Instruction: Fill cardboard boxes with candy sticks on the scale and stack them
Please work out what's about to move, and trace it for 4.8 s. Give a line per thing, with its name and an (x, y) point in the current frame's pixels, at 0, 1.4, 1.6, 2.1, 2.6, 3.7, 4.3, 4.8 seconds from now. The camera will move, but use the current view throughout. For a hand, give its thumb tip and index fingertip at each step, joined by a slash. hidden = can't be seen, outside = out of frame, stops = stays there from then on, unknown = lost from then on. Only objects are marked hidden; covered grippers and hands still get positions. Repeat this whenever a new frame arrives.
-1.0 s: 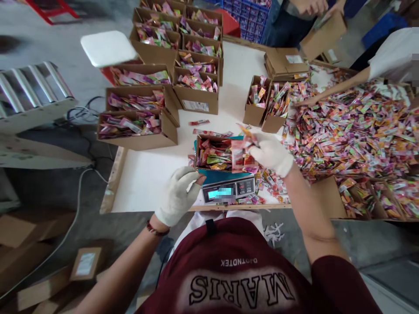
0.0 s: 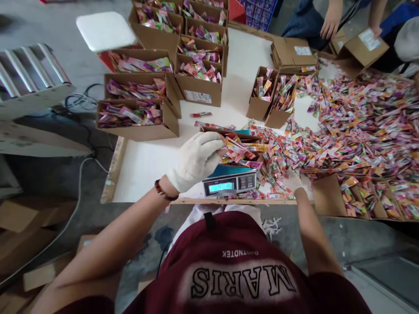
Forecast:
open cardboard box of candy sticks: (234, 148) (132, 137) (127, 120) stops
open cardboard box of candy sticks: (262, 92) (256, 78) (249, 80) (228, 140) (234, 152) stops
left hand: (225, 151)/(226, 149) (129, 151)/(137, 154) (122, 130)/(126, 133) (179, 143)/(182, 136) (180, 146)/(182, 139) (202, 156)/(200, 139) (176, 158)/(181, 148) (199, 161)/(200, 152)

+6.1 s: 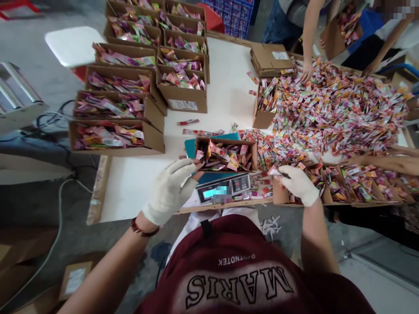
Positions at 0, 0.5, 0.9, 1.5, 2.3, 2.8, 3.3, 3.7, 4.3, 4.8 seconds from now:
open cardboard box of candy sticks: (226, 156) (226, 156) (224, 155) (100, 171) (114, 157) stops
open cardboard box of candy sticks: (291, 186) (289, 184) (285, 179) (212, 146) (219, 151) (219, 151) (219, 151) (214, 152) stops
handful of candy sticks: hidden hidden hidden hidden (207, 149) (286, 145) hidden hidden hidden hidden
left hand: (201, 172)/(204, 168) (203, 166)/(206, 162) (228, 173)/(231, 169) (120, 186)/(124, 188) (128, 184)/(122, 179) (152, 192)/(154, 188) (205, 158)/(206, 154) (201, 162)/(201, 157) (181, 157)/(183, 156) (225, 139)/(226, 136)
right hand: (273, 177)/(271, 179) (281, 183)/(286, 182) (290, 188)/(293, 184) (226, 162)/(220, 161) (219, 153)/(214, 149) (292, 152)/(286, 147) (249, 156)/(244, 150) (238, 148)/(235, 149) (298, 175)/(300, 168) (289, 173)/(295, 170)

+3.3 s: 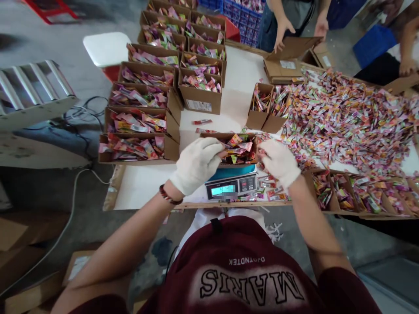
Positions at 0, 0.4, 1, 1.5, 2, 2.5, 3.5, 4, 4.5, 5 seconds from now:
open cardboard box of candy sticks: (232, 149) (228, 149) (233, 146) (233, 146) (233, 146) (233, 146) (233, 146) (225, 152) (122, 190) (135, 172)
open cardboard box of candy sticks: (321, 190) (321, 190) (321, 190) (321, 190) (321, 190) (321, 190) (307, 168) (301, 158) (224, 142) (225, 147)
left hand: (222, 152)/(223, 149) (217, 157)/(216, 153) (201, 150)/(202, 150) (240, 138)/(240, 135) (241, 132)/(241, 131) (217, 147)/(217, 148) (278, 142)/(275, 137) (229, 167)/(235, 166) (132, 210)/(152, 200) (143, 179)/(146, 182)
right hand: (261, 154)/(257, 149) (251, 147)/(247, 148) (307, 178)/(308, 172) (296, 176)/(302, 174) (300, 177)/(301, 168) (310, 186)/(317, 181) unknown

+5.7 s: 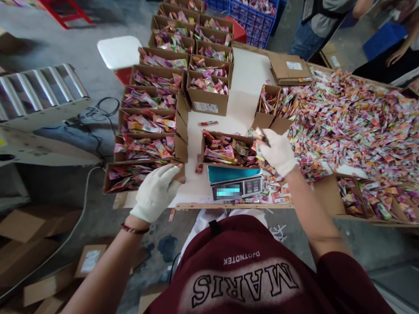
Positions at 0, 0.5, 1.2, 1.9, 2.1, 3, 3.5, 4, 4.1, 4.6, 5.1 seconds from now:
open cardboard box of candy sticks: (230, 151) (230, 151) (230, 151) (230, 151) (230, 151) (230, 151) (230, 151) (230, 151) (230, 150) (204, 108) (201, 102)
left hand: (180, 177)/(182, 169) (200, 156)/(200, 149) (204, 161)/(206, 157) (218, 152)/(218, 149) (213, 158)/(214, 155) (225, 176)/(224, 173) (216, 176)/(215, 171) (250, 164)/(249, 158) (240, 171)/(242, 163) (214, 124)/(218, 118) (211, 114)/(212, 109)
right hand: (259, 141)/(257, 137) (283, 154)/(278, 142) (256, 136)/(252, 139) (284, 147)/(277, 143) (260, 139)/(254, 128) (300, 161)/(297, 164) (287, 155)/(282, 153) (298, 182)/(297, 177) (293, 172)/(292, 166) (252, 107)/(253, 102) (267, 117)/(263, 117)

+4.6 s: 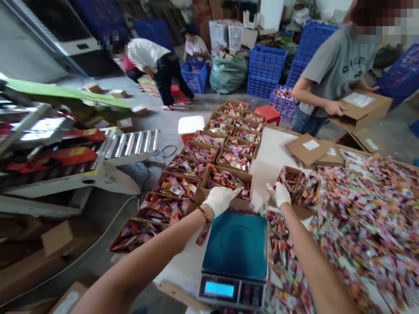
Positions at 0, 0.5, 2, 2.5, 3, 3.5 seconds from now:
open cardboard box of candy sticks: (226, 186) (228, 174) (231, 190) stops
open cardboard box of candy sticks: (287, 185) (286, 192) hidden (244, 253) (248, 263) (248, 263)
small bunch of candy sticks: hidden hidden (310, 275) (232, 228) (242, 238) hidden
left hand: (231, 203)/(236, 196) (233, 185)/(237, 180) unknown
right hand: (271, 191)/(275, 186) (288, 203)/(285, 201) (317, 304)/(309, 293) (237, 258)/(237, 237) unknown

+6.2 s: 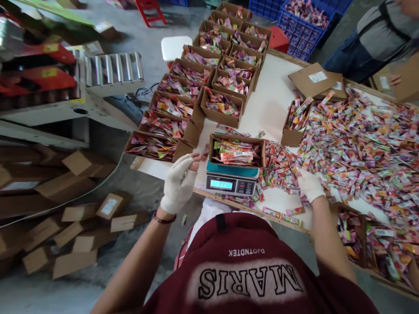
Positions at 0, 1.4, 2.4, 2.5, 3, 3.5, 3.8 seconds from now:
open cardboard box of candy sticks: (237, 152) (218, 130) (213, 105) (211, 101) (193, 34) (200, 35) (198, 40)
open cardboard box of candy sticks: (296, 122) (295, 121) (229, 157) (229, 156) (230, 159) (228, 162) (228, 162)
left hand: (197, 165)/(202, 159) (219, 145)/(222, 147) (215, 119)/(218, 122) (211, 117)/(215, 120) (204, 52)/(195, 51) (205, 69)/(198, 44) (190, 120)/(196, 114)
right hand: (299, 174)/(294, 172) (282, 131)/(285, 132) (244, 171)/(239, 173) (244, 170)/(239, 172) (241, 175)/(236, 173) (267, 160)/(273, 156) (280, 171)/(279, 171)

